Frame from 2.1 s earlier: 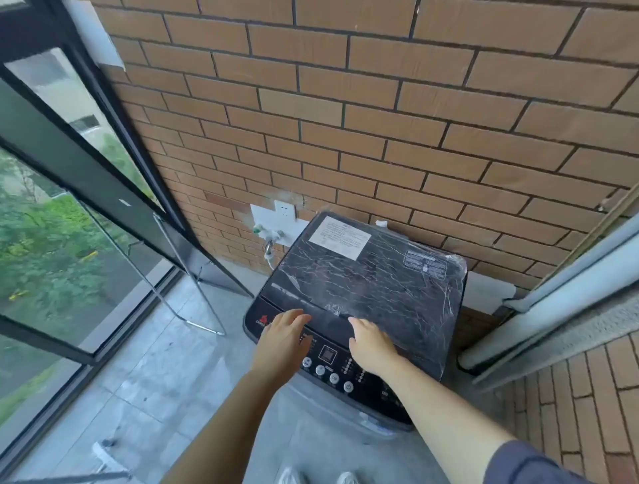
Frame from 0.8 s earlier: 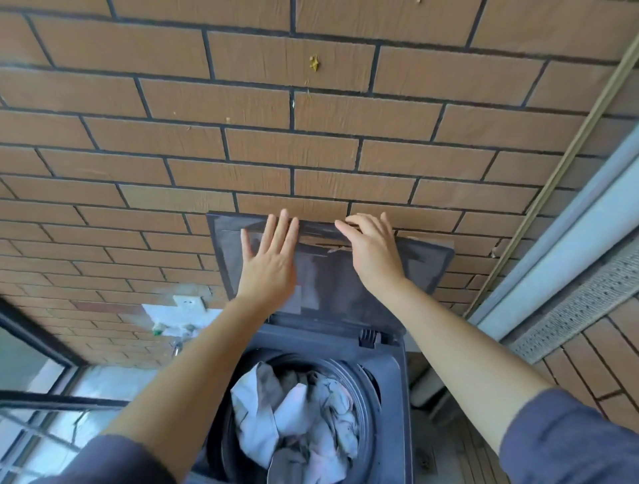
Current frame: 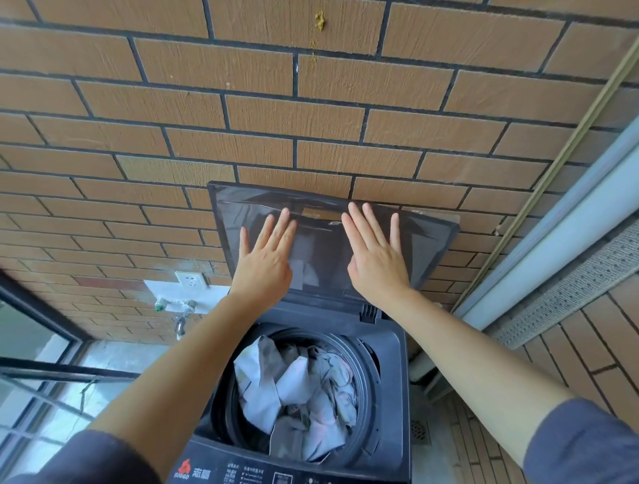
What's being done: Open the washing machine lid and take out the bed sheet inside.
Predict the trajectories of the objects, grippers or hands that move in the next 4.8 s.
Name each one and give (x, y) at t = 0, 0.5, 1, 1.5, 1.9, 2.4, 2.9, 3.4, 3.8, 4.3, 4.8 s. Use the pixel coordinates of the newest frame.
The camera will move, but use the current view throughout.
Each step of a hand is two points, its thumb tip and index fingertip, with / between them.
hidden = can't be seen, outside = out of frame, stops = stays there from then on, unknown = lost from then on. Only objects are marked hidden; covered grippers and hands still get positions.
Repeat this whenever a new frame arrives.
pale floral bed sheet: (297, 399) (297, 399) (299, 402) (285, 373) (283, 360) (290, 377) (290, 365) (279, 346) (295, 369) (290, 364) (269, 356)
left hand: (284, 262)/(291, 219) (285, 389)/(281, 350) (274, 381)/(274, 374) (254, 341)/(264, 341) (249, 317)/(257, 318) (270, 369)/(253, 308) (281, 319)/(291, 312) (260, 291)/(266, 282) (266, 353)/(243, 274) (300, 282)/(298, 268) (247, 264)/(245, 234)
right hand: (359, 255)/(347, 213) (320, 380)/(309, 347) (307, 407)/(305, 366) (319, 379)/(315, 369) (295, 363)/(293, 357) (313, 354)/(312, 340) (310, 374)/(319, 315) (311, 341)/(313, 326) (335, 314)/(335, 307) (321, 320)/(323, 246) (317, 329)/(326, 310)

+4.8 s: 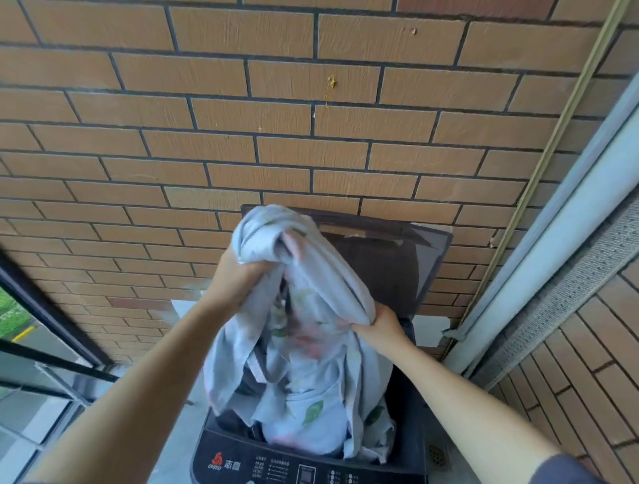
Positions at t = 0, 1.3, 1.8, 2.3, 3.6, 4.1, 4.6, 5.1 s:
pale floral bed sheet: (300, 334) (315, 298) (331, 322) outside hidden hidden hidden hidden
left hand: (283, 258)/(279, 237) (297, 196)/(302, 197) (268, 215)/(237, 181) outside unknown
right hand: (336, 322)/(343, 307) (342, 255)/(347, 249) (340, 240)/(340, 219) (187, 354)/(178, 286) unknown

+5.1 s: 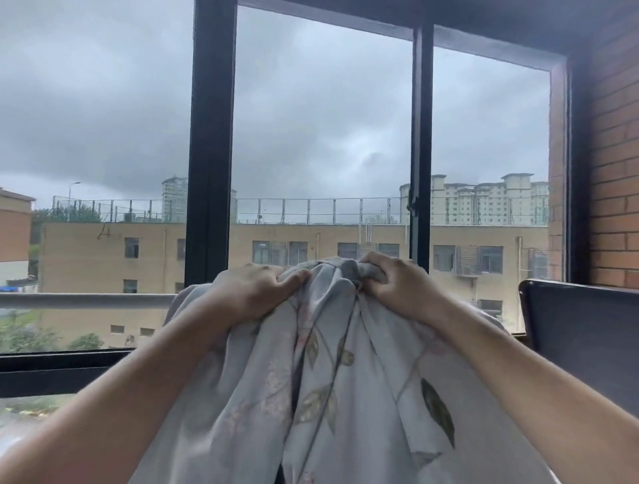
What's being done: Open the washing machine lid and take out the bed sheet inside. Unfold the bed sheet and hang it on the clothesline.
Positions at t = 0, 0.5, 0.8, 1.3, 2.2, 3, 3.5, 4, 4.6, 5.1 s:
pale floral bed sheet: (334, 369) (337, 369) (336, 367) outside stops
left hand: (310, 268)/(300, 273) (294, 265)/(283, 278) (300, 262)/(293, 269) (568, 340)/(558, 304) outside unknown
right hand: (360, 277)/(354, 270) (342, 277)/(347, 292) (364, 257)/(361, 247) (609, 351)/(576, 325) unknown

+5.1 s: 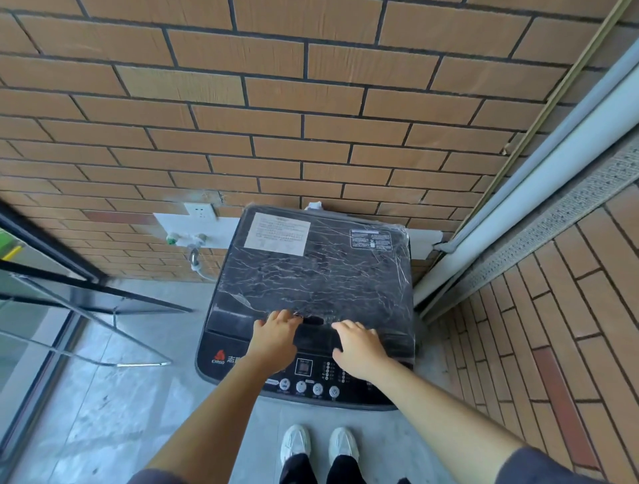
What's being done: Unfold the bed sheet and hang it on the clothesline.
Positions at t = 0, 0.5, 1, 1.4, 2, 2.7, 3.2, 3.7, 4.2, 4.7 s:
left hand: (288, 339)/(300, 313) (288, 351)/(289, 323) outside unknown
right hand: (334, 344)/(334, 319) (331, 336)/(326, 319) (255, 433)/(242, 434) outside unknown

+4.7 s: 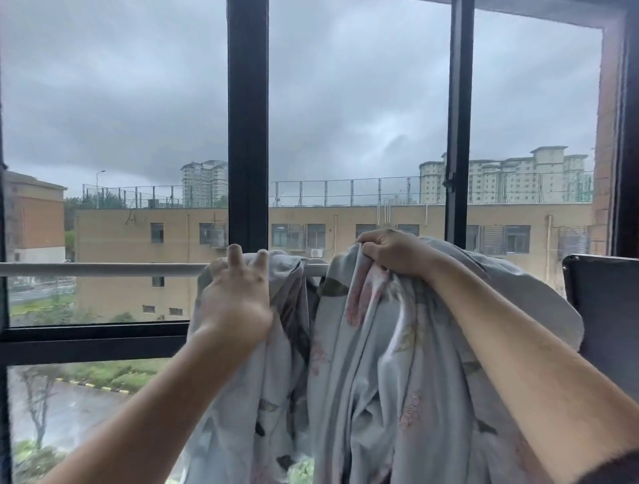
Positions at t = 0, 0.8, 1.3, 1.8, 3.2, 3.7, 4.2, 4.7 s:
pale floral bed sheet: (364, 364) (377, 373) (376, 364) (379, 353) (419, 363) (411, 357) (411, 341) (374, 348)
left hand: (264, 300)/(262, 263) (266, 307)/(261, 259) (289, 260)/(271, 247) (303, 238)/(300, 228) (353, 254)/(355, 263) (392, 229)/(382, 226) (403, 197)/(421, 201) (395, 244)/(382, 246)
right hand: (364, 247)/(351, 258) (363, 247)/(347, 254) (372, 247)/(355, 253) (369, 248)/(353, 255) (448, 202)/(447, 221) (475, 217)/(464, 239) (473, 199)/(462, 218) (444, 236)/(431, 247)

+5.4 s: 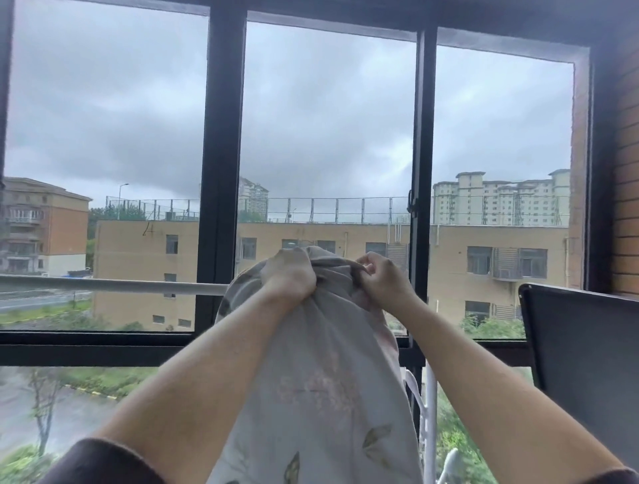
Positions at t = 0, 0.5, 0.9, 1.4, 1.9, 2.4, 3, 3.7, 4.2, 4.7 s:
pale floral bed sheet: (319, 369) (299, 353) (328, 348) (308, 340) (282, 349) (278, 341) (244, 362) (236, 352) (231, 364) (232, 356)
left hand: (297, 265)/(298, 263) (252, 245)/(265, 241) (295, 230)/(309, 234) (242, 225)/(247, 229) (231, 255)/(233, 260) (181, 255)/(185, 264) (192, 266)/(192, 274) (166, 255)/(165, 254) (217, 260)/(206, 274) (173, 262)/(166, 277)
right hand: (350, 264)/(354, 266) (329, 279)/(336, 296) (343, 263)/(340, 272) (354, 217)/(344, 238) (325, 268)/(319, 270) (319, 224)/(316, 230) (285, 293)/(284, 289) (287, 259)/(291, 280) (317, 276)/(305, 286) (313, 256)/(316, 270)

